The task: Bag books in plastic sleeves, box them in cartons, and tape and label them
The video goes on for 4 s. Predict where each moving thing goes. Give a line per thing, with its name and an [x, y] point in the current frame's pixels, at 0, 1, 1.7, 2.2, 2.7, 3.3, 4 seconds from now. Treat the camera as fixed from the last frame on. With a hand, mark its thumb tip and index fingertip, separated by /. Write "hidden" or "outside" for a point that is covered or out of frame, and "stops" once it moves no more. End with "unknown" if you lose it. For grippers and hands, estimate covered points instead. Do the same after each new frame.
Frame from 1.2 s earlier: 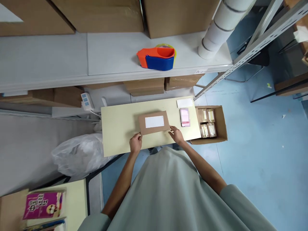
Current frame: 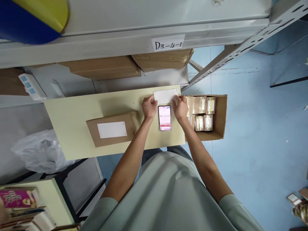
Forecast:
white label backing sheet: [166, 96] [168, 96] [164, 94] [166, 93] [165, 91] [164, 96] [174, 107]
white adhesive label: hidden hidden [170, 92] [181, 90] [186, 87] [185, 96] [186, 139]
left hand: [156, 102]/[156, 97] [159, 97]/[154, 96] [164, 94]/[166, 95] [168, 111]/[165, 94] [176, 97]/[177, 84] [174, 103]/[177, 92] [179, 135]/[183, 136]
right hand: [173, 99]/[172, 99] [157, 104]/[159, 98] [172, 98]/[172, 101] [182, 95]/[184, 100] [190, 86]/[190, 94] [190, 96]/[190, 101] [187, 147]/[185, 146]

